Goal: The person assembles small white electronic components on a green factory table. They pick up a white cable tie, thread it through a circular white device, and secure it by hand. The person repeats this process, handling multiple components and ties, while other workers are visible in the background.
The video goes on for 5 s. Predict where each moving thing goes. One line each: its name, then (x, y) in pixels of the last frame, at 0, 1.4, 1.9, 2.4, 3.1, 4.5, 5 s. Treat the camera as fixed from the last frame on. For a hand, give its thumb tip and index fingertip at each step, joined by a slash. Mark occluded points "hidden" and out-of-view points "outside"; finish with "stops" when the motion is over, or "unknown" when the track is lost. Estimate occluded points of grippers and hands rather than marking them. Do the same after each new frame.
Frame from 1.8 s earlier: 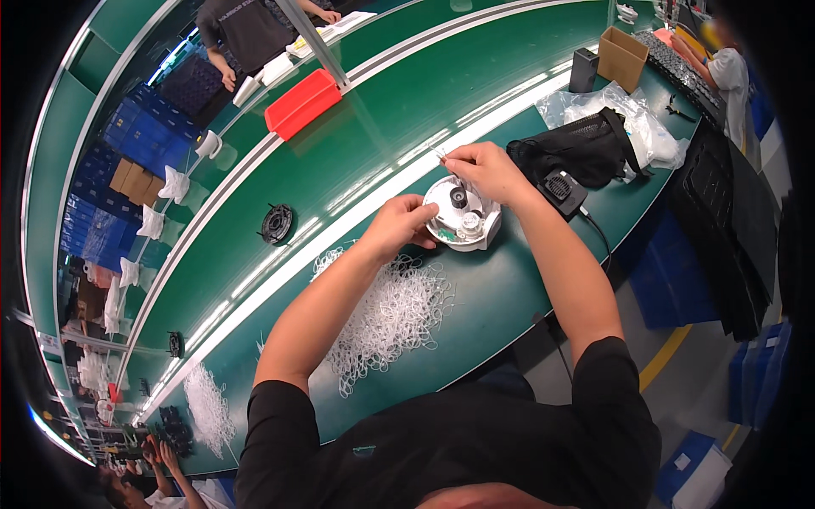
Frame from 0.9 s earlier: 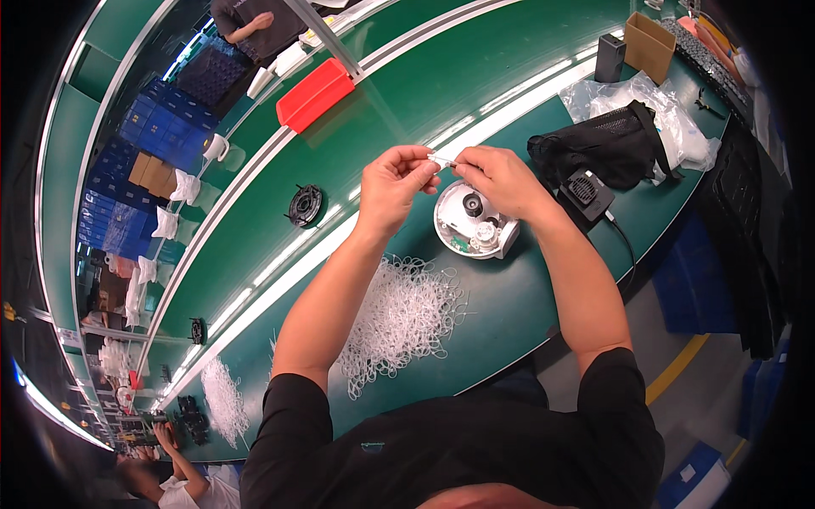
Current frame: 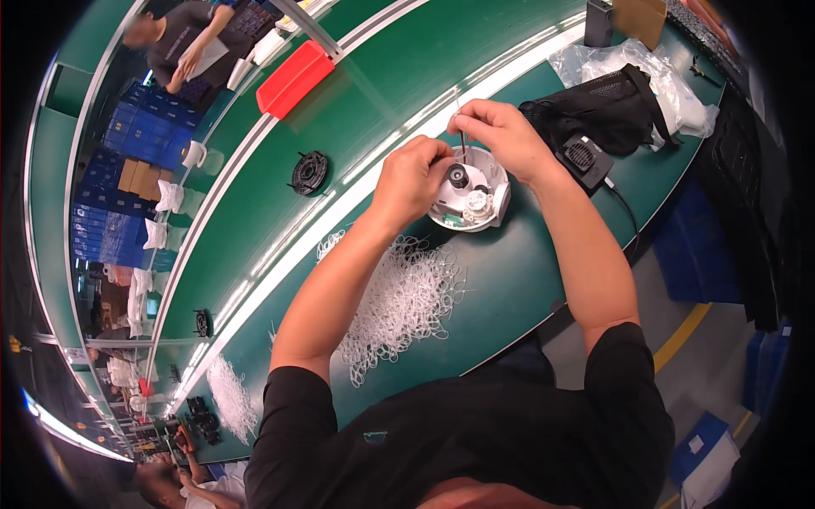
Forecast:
round white device with wires: (469, 191) (454, 191) (268, 198) (254, 235) stops
left hand: (448, 163)/(444, 155) (426, 180)/(433, 185) (263, 203)/(272, 202) (268, 310)/(267, 314) (312, 369)/(310, 367) (326, 330)/(324, 324) (326, 331)/(324, 324)
right hand: (456, 121)/(451, 129) (479, 98)/(473, 103) (465, 129)/(471, 128) (487, 120)/(486, 118) (485, 121)/(486, 117) (332, 324)/(325, 320) (333, 326)/(328, 326)

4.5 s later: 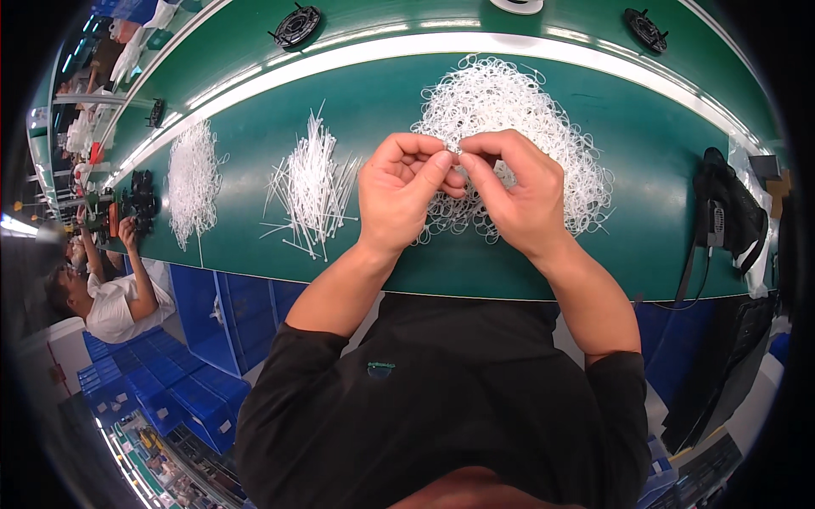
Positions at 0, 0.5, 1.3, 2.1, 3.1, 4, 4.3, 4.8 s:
white cable tie: (452, 150) (452, 155) (470, 156) hidden hidden hidden hidden hidden
left hand: (444, 157)/(441, 146) (441, 157)/(440, 147) (461, 163)/(464, 152) (355, 220)/(352, 213) (442, 141)/(436, 133) (448, 148)/(444, 139) (451, 152)/(446, 142) (463, 162)/(465, 154)
right hand: (471, 156)/(471, 146) (470, 160)/(466, 156) (475, 159)/(489, 149) (498, 136)/(505, 121) (475, 158)/(484, 150) (477, 154)/(472, 143) (477, 156)/(473, 145) (482, 153)/(487, 129)

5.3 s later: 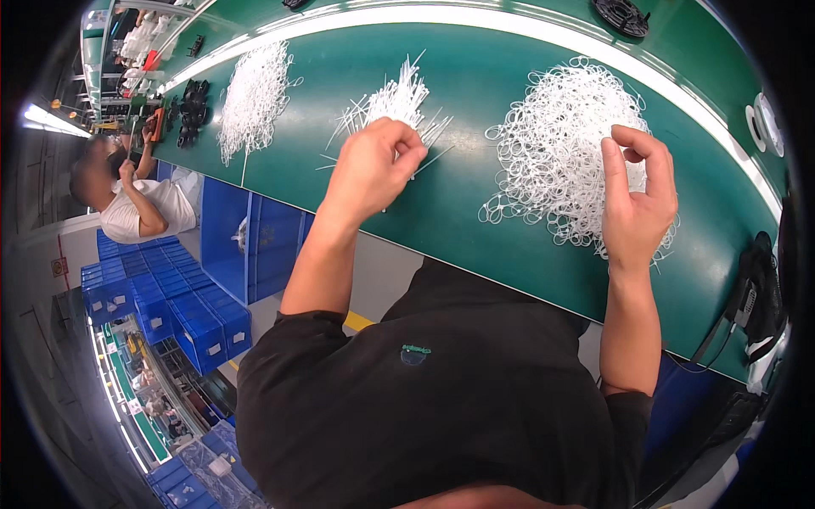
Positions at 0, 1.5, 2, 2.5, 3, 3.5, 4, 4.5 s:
white cable tie: hidden hidden hidden hidden hidden hidden (439, 119) (430, 84)
left hand: (421, 147)/(414, 145) (557, 132)/(553, 122) (556, 150)/(553, 140) (548, 141)/(544, 132) (552, 150)/(553, 141) (499, 138)/(496, 131) (431, 124)/(424, 122) (438, 85)/(436, 87)
right hand: (606, 142)/(616, 135) (571, 156)/(578, 154) (579, 156)/(596, 140) (574, 154)/(577, 146) (576, 154)/(579, 146) (594, 146)/(603, 128) (589, 149)/(596, 132) (576, 155)/(587, 136)

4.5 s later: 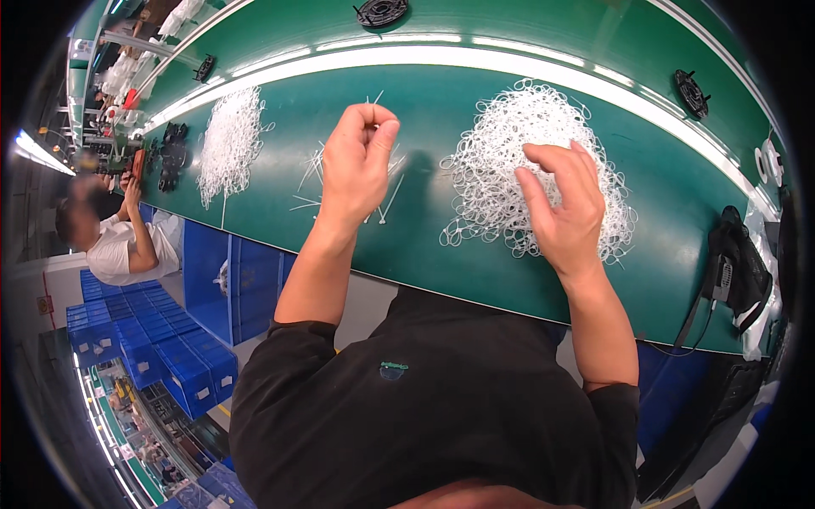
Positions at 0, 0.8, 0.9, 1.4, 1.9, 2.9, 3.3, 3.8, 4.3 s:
white cable tie: (386, 125) (506, 165) (501, 163) (502, 167) (507, 171) hidden hidden hidden hidden
white cable tie: hidden hidden hidden hidden hidden (389, 128) (494, 168) (497, 163) (490, 172)
left hand: (393, 125)/(392, 127) (494, 166)/(496, 160) (489, 159)/(492, 154) (492, 164)/(492, 157) (488, 170)/(487, 162) (385, 119)/(385, 114) (482, 151)/(485, 141) (481, 148)/(484, 138) (481, 156)/(478, 141)
right hand: (522, 172)/(528, 153) (518, 176)/(521, 169) (515, 177)/(516, 172) (515, 178)/(514, 173) (525, 172)/(528, 170) (520, 174)/(529, 160) (506, 188)/(513, 183) (516, 178)/(518, 173) (502, 192)/(504, 181)

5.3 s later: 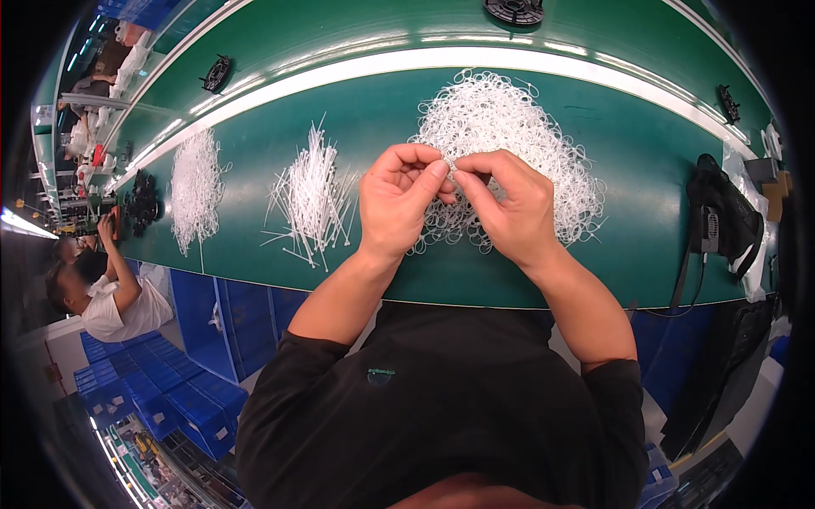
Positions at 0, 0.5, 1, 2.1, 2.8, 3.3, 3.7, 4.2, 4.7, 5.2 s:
white cable tie: hidden hidden hidden (392, 151) (437, 166) (454, 163) (454, 166) hidden hidden hidden
left hand: (440, 165)/(438, 154) (458, 178)/(460, 168) (336, 150)/(332, 147) (378, 137)/(383, 134) (430, 160)/(424, 149) (441, 163)/(441, 153) (441, 164)/(442, 154) (433, 160)/(428, 153) (333, 148)/(328, 149) (346, 123)/(347, 127)
right hand: (462, 174)/(465, 167) (473, 169)/(475, 161) (483, 158)/(488, 153) (455, 184)/(461, 160) (458, 186)/(459, 174) (464, 170)/(470, 165) (463, 172)/(468, 165) (481, 159)/(485, 153) (482, 156)/(485, 151) (462, 175)/(467, 156)

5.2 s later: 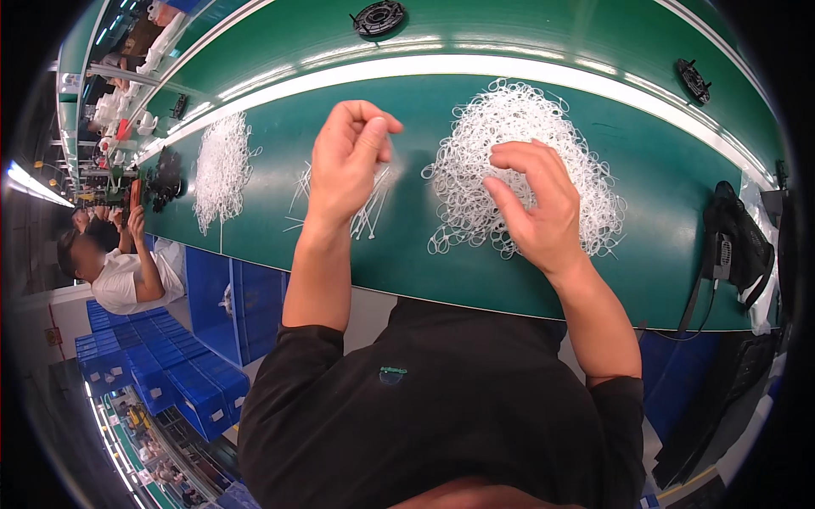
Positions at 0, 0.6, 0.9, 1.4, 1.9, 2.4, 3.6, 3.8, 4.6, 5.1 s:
white cable tie: (386, 130) (488, 167) (484, 166) (485, 167) (487, 169) hidden hidden hidden hidden hidden
white cable tie: hidden hidden hidden hidden hidden hidden (355, 121) (354, 115) (345, 121) (467, 159)
left hand: (383, 119)/(383, 123) (474, 168)/(473, 160) (474, 166)/(474, 159) (477, 171)/(479, 162) (479, 172)/(484, 164) (401, 137)/(395, 135) (351, 114)/(348, 111) (357, 116)/(352, 106) (342, 111)/(339, 105) (456, 148)/(461, 132)
right hand: (492, 180)/(498, 162) (499, 173)/(509, 155) (495, 176)/(500, 168) (492, 177)/(498, 172) (495, 176)/(504, 169) (515, 162)/(519, 156) (499, 174)/(502, 169) (497, 177)/(500, 171) (492, 178)/(499, 164) (483, 189)/(490, 175)

